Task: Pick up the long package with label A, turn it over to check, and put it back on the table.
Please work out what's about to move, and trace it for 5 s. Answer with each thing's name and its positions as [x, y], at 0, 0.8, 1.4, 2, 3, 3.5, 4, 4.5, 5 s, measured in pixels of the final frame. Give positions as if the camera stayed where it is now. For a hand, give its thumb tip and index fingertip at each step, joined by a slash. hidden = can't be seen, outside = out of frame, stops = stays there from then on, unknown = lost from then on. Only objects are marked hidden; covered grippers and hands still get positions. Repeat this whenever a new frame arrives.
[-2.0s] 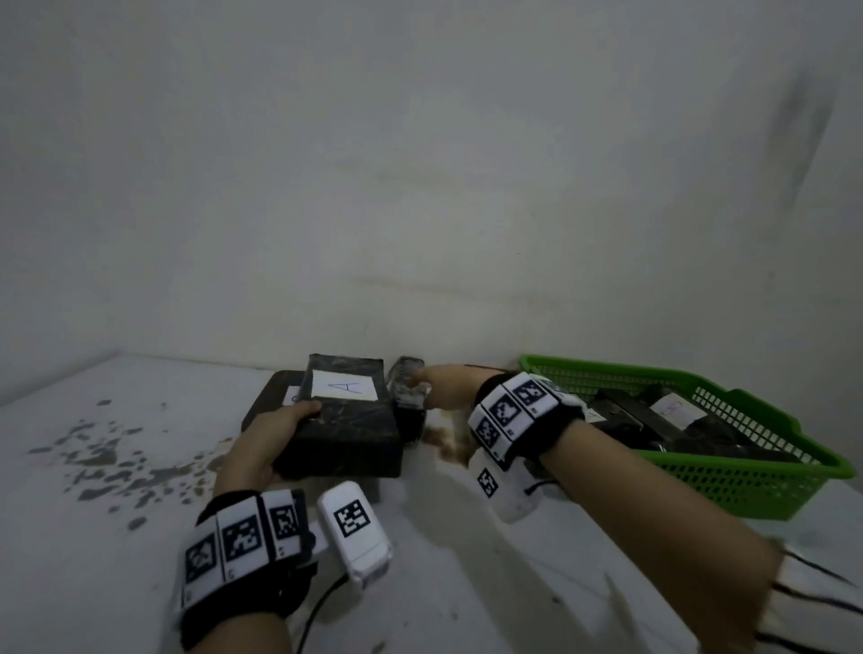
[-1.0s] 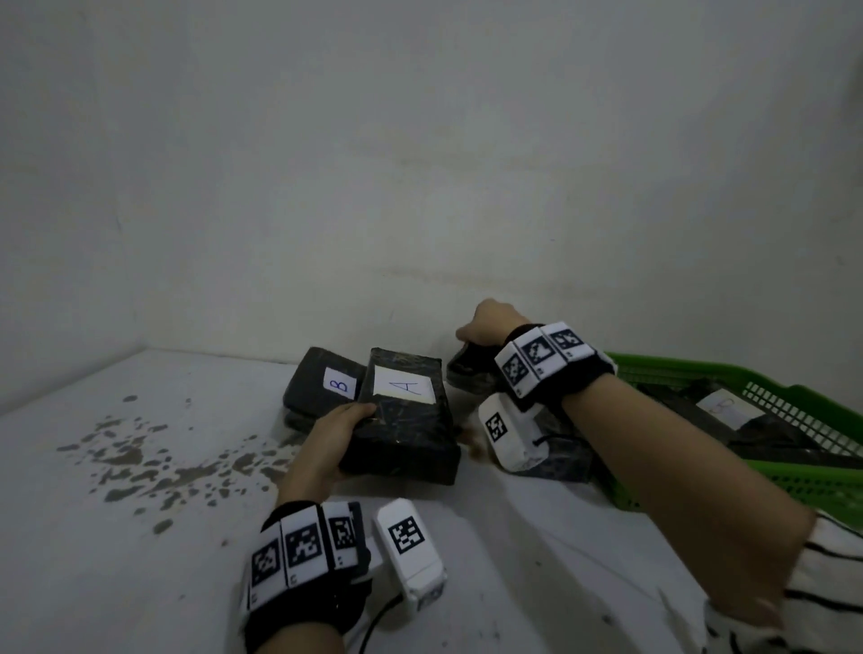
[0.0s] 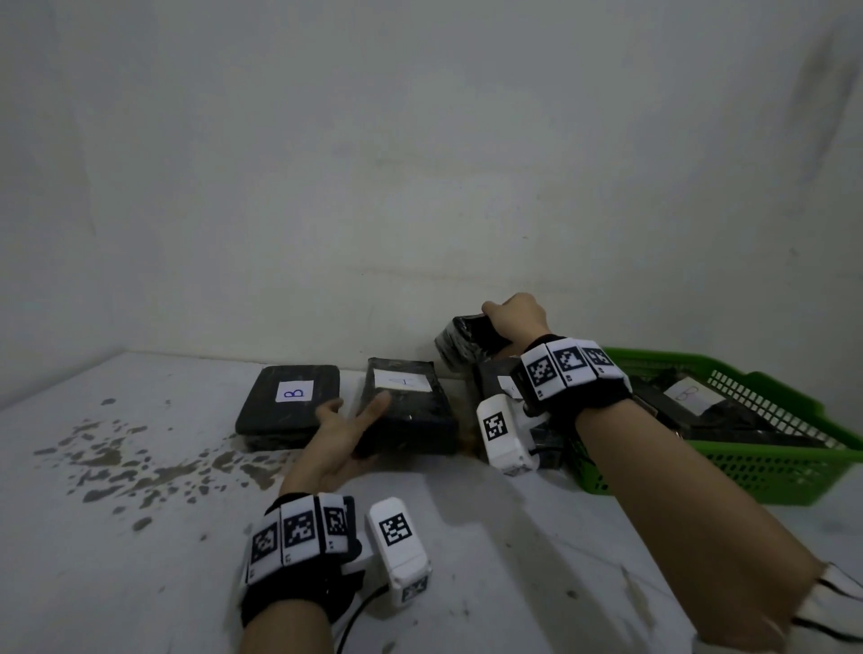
flat black package with label A: [407, 402] [384, 410] stops
long narrow black package with label A: [469, 341] [462, 352] [472, 337] [514, 327] [527, 321] [519, 312] [530, 314] [538, 315] [552, 315]
left hand: [387, 405]/[358, 400] [372, 454]/[370, 415] [386, 369]/[359, 346] [438, 289]/[449, 304] [531, 357]/[528, 253] [481, 279]/[430, 264] [510, 321]/[460, 245] [501, 313]/[475, 258] [512, 267]/[476, 270]
right hand: [483, 305]/[493, 321] [483, 323]/[486, 342] [521, 336]/[522, 339] [608, 325]/[612, 282] [521, 369]/[534, 280] [575, 320]/[583, 295] [587, 313]/[590, 295] [585, 322]/[595, 288] [631, 274]/[602, 276]

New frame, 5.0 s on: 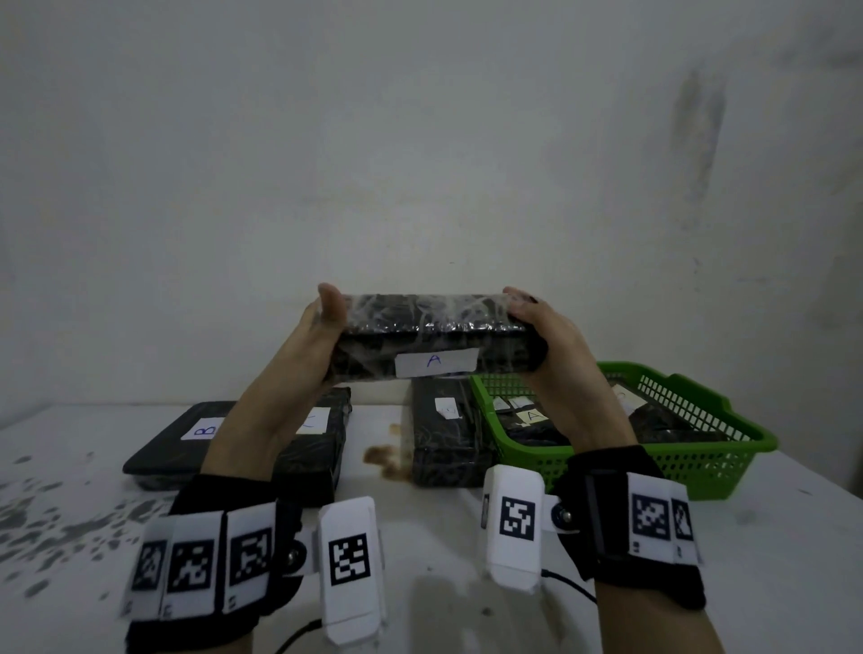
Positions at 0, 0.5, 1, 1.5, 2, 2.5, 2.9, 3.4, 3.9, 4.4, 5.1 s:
long narrow black package with label A: [434, 336] [423, 348] [424, 339] [437, 334] [432, 332] [439, 334] [433, 334] [435, 329] [405, 329] [436, 340] [425, 334]
left hand: [358, 296]/[372, 299] [394, 370]/[357, 292] [386, 363]/[358, 290] [388, 295]/[372, 287] [397, 331]/[366, 288] [384, 303]/[374, 279] [396, 326]/[377, 289] [386, 357]/[357, 271] [423, 338]/[371, 256] [460, 347]/[429, 283] [441, 346]/[414, 296]
right hand: [500, 294]/[488, 297] [464, 340]/[480, 306] [467, 340]/[497, 278] [497, 314]/[500, 284] [486, 298]/[497, 275] [508, 300]/[519, 262] [495, 318]/[492, 290] [483, 347]/[493, 295] [395, 403]/[443, 304] [420, 381]/[425, 309] [437, 333]/[422, 299]

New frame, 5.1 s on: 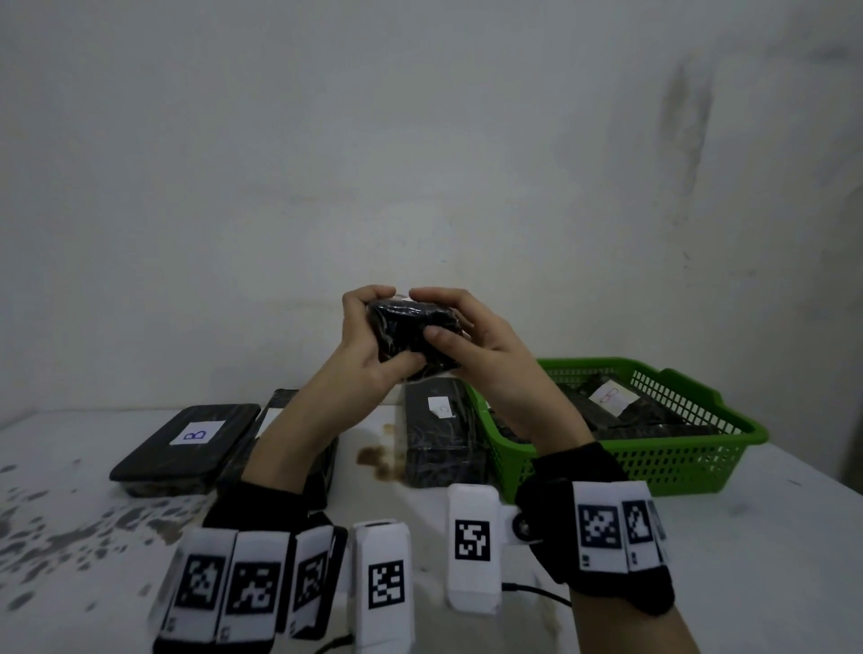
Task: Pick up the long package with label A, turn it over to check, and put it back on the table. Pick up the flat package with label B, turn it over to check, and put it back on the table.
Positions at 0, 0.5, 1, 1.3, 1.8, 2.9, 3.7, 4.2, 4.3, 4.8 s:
long narrow black package with label A: [414, 333] [413, 324] [402, 316] [394, 323] hidden [310, 434] [424, 380] [381, 437] stops
plastic-wrapped flat black package with label B: [444, 432] [444, 432] [444, 432] [444, 432] [444, 432] [444, 432] [444, 432] [495, 415] [503, 408] [481, 364]
left hand: [431, 344]/[402, 295] [418, 358]/[409, 309] [430, 358]/[394, 276] [427, 364]/[399, 282] [400, 353]/[419, 324] [359, 444]/[373, 419] [402, 405]/[385, 415] [458, 443]/[432, 440] [461, 433]/[439, 436] [369, 346]/[326, 319]
right hand: [426, 332]/[410, 297] [429, 322]/[440, 308] [398, 370]/[412, 290] [393, 362]/[411, 277] [378, 386]/[368, 296] [382, 442]/[389, 470] [481, 387]/[492, 411] [508, 389]/[523, 402] [507, 388]/[522, 401] [516, 362]/[528, 388]

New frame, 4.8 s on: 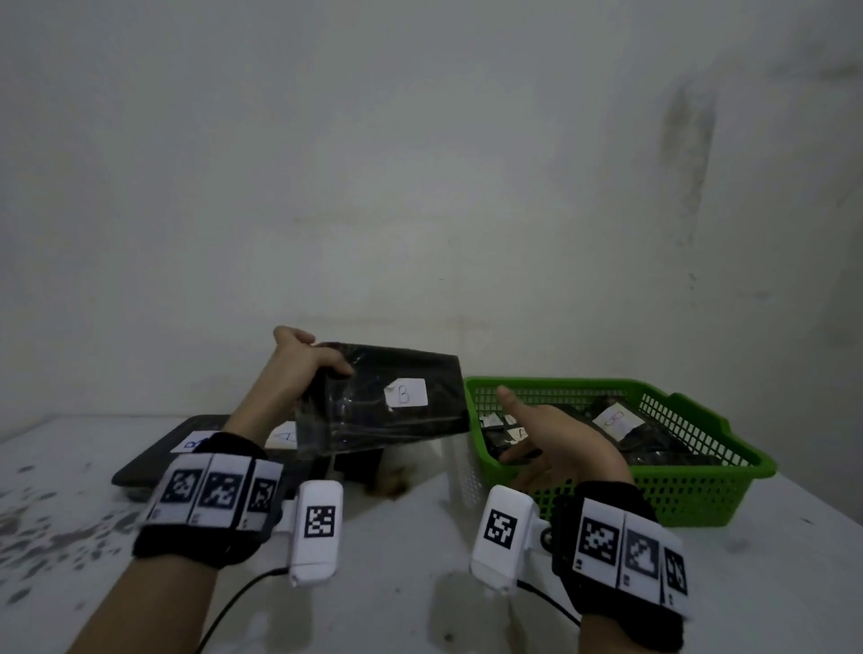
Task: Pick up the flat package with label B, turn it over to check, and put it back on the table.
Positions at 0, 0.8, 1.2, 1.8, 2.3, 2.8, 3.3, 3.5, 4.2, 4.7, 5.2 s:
plastic-wrapped flat black package with label B: [384, 398] [316, 395] [306, 369] [249, 320] [226, 359] [139, 399] [132, 364] hidden [201, 359] [230, 321] [114, 355]
left hand: [352, 365]/[313, 337] [313, 350]/[279, 332] [290, 366]/[278, 318] [303, 319]/[319, 332] [299, 322]/[342, 325] [286, 322]/[323, 332] [307, 409]/[327, 317] [303, 419]/[328, 338] [302, 353]/[293, 336] [333, 369]/[271, 318] [337, 390]/[305, 289]
right hand: [495, 384]/[513, 410] [482, 353]/[489, 359] [482, 346]/[491, 342] [450, 357]/[497, 291] [393, 388]/[398, 281] [335, 407]/[340, 308] [381, 398]/[401, 354] [369, 416]/[384, 351] [446, 342]/[443, 319] [411, 365]/[442, 290] [357, 396]/[385, 285]

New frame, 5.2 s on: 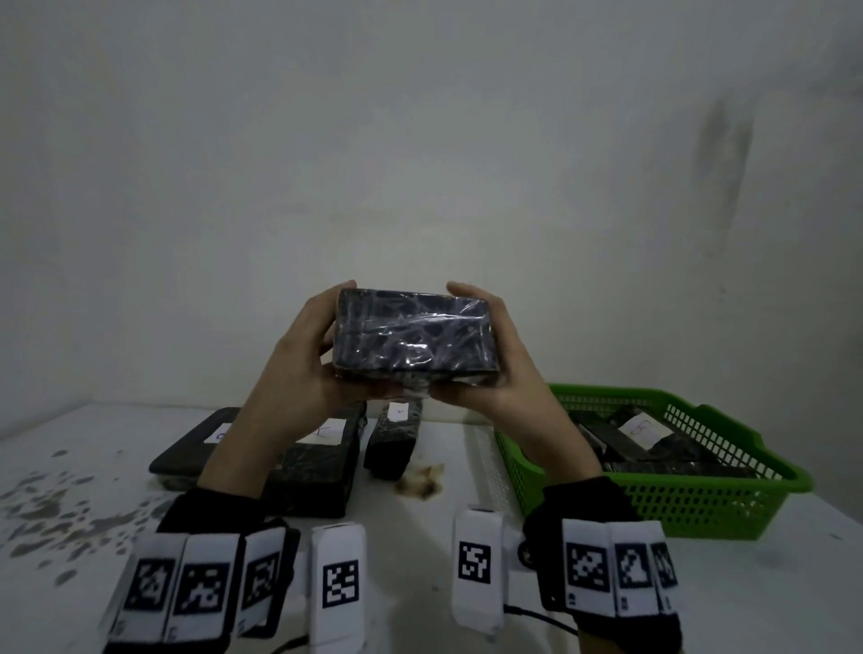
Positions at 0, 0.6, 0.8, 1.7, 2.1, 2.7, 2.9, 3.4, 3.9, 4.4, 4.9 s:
plastic-wrapped flat black package with label B: [415, 334] [411, 357] [422, 357] [413, 330] [463, 303] [434, 329] [401, 342] [419, 326] [442, 369] [465, 441] [456, 464]
left hand: [401, 386]/[371, 286] [384, 390]/[377, 290] [328, 378]/[331, 304] [426, 362]/[399, 245] [419, 381]/[375, 266] [371, 368]/[383, 290] [352, 363]/[385, 301] [408, 375]/[375, 279] [415, 405]/[394, 333] [438, 458]/[431, 394] [441, 490]/[432, 440]
right hand: [419, 392]/[449, 285] [473, 408]/[490, 348] [493, 404]/[506, 350] [439, 377]/[445, 305] [473, 349]/[468, 317] [454, 355]/[587, 252] [424, 377]/[462, 267] [439, 399]/[464, 339] [452, 390]/[473, 310] [479, 465]/[500, 395] [470, 528]/[480, 446]

